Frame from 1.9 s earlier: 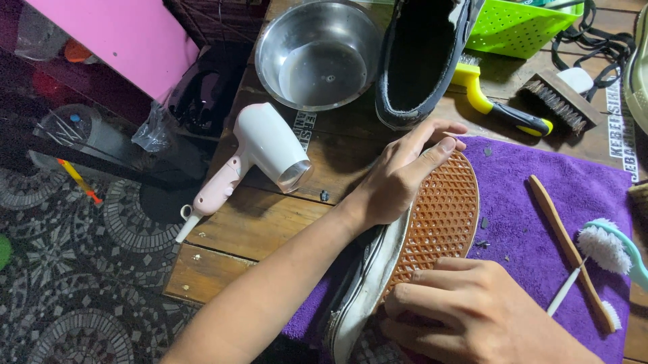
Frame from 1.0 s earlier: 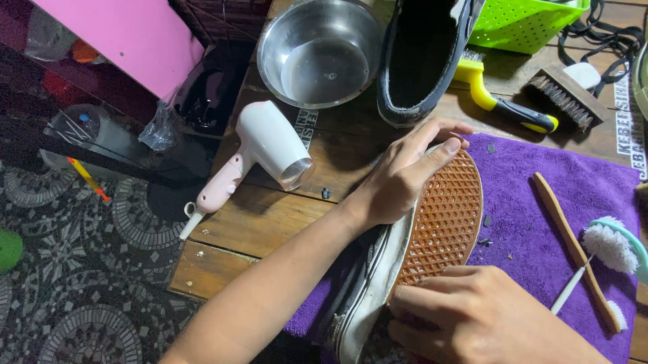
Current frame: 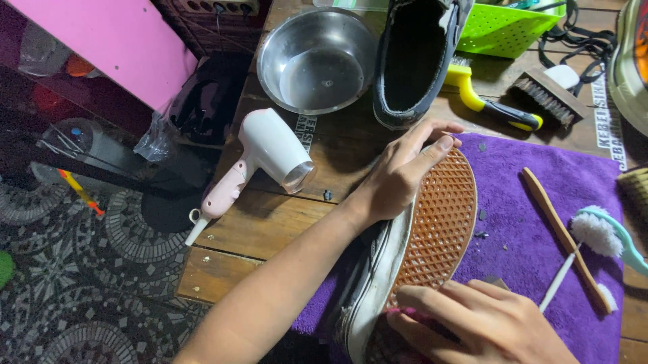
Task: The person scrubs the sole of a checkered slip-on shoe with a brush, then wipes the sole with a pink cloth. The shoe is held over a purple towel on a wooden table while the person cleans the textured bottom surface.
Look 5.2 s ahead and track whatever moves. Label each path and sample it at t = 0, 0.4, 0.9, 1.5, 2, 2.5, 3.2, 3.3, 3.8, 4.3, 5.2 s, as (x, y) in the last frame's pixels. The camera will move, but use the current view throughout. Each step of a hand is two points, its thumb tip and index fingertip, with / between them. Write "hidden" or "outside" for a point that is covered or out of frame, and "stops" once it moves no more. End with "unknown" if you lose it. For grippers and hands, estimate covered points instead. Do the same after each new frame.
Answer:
pink cloth: (433, 324) outside (424, 355) (424, 363) (421, 362) (424, 352) outside (428, 362) (433, 361) outside (434, 351)
right hand: (403, 325)/(394, 300) (408, 342)/(385, 333) (390, 330)/(385, 337) (392, 339)/(386, 343) (383, 339)/(378, 349) (389, 333)/(383, 340) (386, 347)/(379, 355) (390, 345)/(382, 350) (397, 349)/(387, 359) (381, 352)/(375, 360) (389, 338)/(383, 339)

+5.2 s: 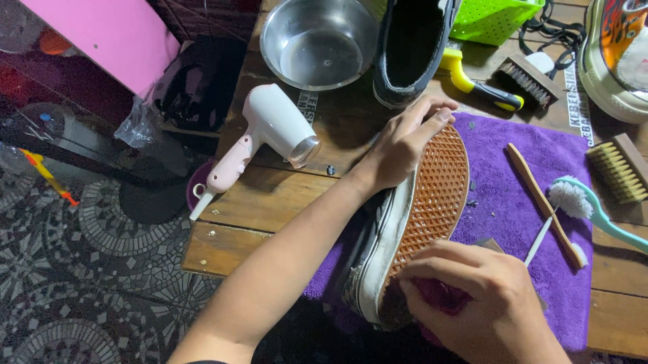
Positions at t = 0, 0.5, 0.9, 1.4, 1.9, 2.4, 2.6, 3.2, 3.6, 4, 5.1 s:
pink cloth: (441, 295) (449, 309) (459, 297) (448, 333) (462, 302) (458, 320) (465, 302) (463, 298) (466, 293) (473, 285) (454, 304)
right hand: (400, 288)/(394, 290) (411, 304)/(404, 297) (422, 298)/(415, 291) (413, 325)/(405, 317) (428, 303)/(421, 299) (423, 314)/(413, 310) (429, 302)/(422, 295) (427, 295)/(418, 292) (425, 284)/(423, 278) (434, 263)/(433, 259) (412, 295)/(412, 287)

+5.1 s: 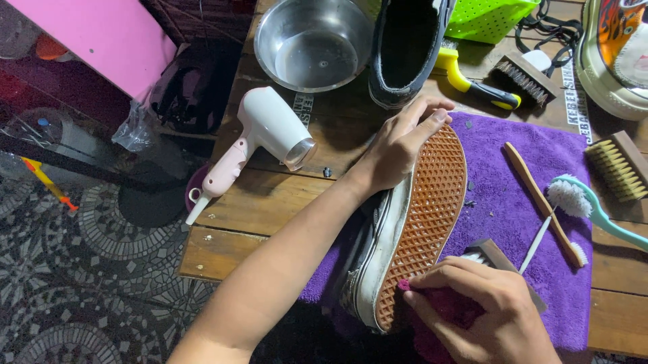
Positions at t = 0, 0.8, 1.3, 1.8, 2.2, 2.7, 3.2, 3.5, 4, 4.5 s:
pink cloth: (452, 307) (446, 307) (437, 303) (435, 287) (441, 265) (437, 266) (438, 253) (461, 214) (464, 208) (462, 205)
right hand: (409, 298)/(408, 290) (410, 299)/(401, 293) (404, 292)/(394, 291) (403, 267)/(394, 268) (404, 259)/(400, 265) (405, 257)/(403, 258) (419, 242)/(418, 250) (438, 214)/(434, 213) (437, 203)/(435, 199) (427, 199)/(427, 202)

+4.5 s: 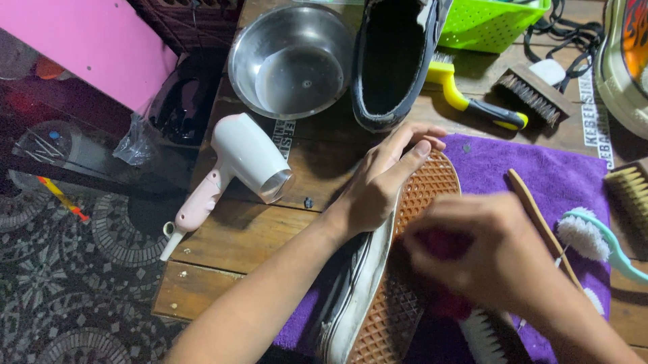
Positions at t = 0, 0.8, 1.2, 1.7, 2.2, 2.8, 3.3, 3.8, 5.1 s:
checkered slip-on shoe with brown waffle sole: (393, 270) (391, 271) (390, 271) (385, 264) (389, 257) (393, 249) (397, 244) (397, 239) (400, 248)
pink cloth: (446, 258) (441, 250) (444, 247) (441, 232) (447, 240) (449, 219) (456, 201) (455, 204) (465, 186)
left hand: (425, 146)/(444, 139) (419, 141)/(444, 137) (419, 141)/(443, 137) (403, 134)/(443, 136) (402, 132)/(441, 135) (403, 131)/(429, 110) (402, 130)/(431, 109) stops
right hand: (407, 248)/(406, 252) (403, 241)/(404, 241) (407, 233)/(406, 235) (411, 204)/(412, 208) (415, 222)/(411, 226) (417, 194)/(418, 197) (428, 175)/(430, 176) (424, 176)/(426, 180) (436, 156)/(437, 161)

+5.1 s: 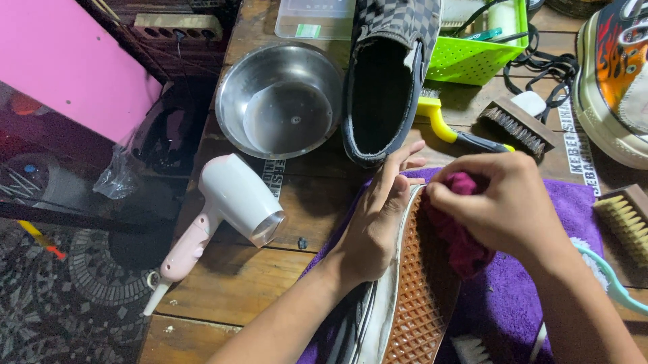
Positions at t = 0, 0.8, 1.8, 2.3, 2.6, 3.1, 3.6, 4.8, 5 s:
checkered slip-on shoe with brown waffle sole: (403, 298) (407, 304) (413, 299) (411, 298) (410, 298) (411, 297) (414, 295) stops
pink cloth: (462, 222) (524, 219) (491, 222) (492, 223) (501, 235) (510, 238) (505, 232) (540, 229) (519, 238)
left hand: (398, 181)/(422, 144) (402, 182)/(424, 148) (411, 180)/(427, 149) (414, 182)/(428, 151) (416, 181)/(428, 153) (419, 197)/(433, 160) (415, 215)/(437, 167) stops
right hand: (431, 193)/(432, 197) (480, 178)/(487, 185) (451, 197)/(440, 191) (451, 203)/(443, 198) (457, 212)/(449, 210) (461, 221)/(454, 218) (456, 215)/(447, 208) (479, 215)/(474, 211) (451, 216)/(449, 215)

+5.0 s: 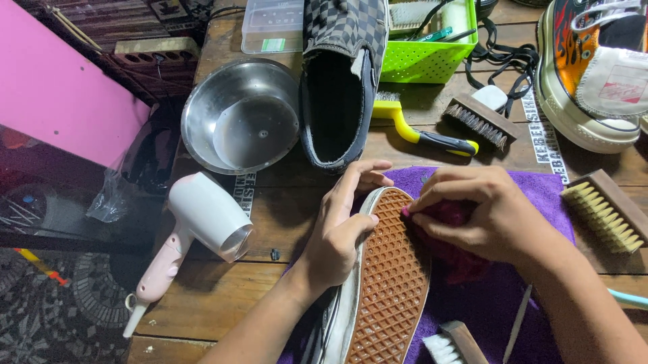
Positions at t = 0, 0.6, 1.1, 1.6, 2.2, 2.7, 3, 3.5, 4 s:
pink cloth: (456, 238) (458, 233) (482, 192) (435, 210) (478, 290) stops
left hand: (372, 222)/(391, 171) (370, 220)/(390, 172) (373, 198)/(392, 171) stops
right hand: (412, 217)/(410, 216) (447, 292)/(428, 193) (463, 168)/(471, 167) (415, 201)/(417, 195) (472, 180)/(486, 174) (437, 208)/(435, 205) (420, 211)/(403, 202) (456, 197)/(425, 205) (422, 199)/(409, 209)

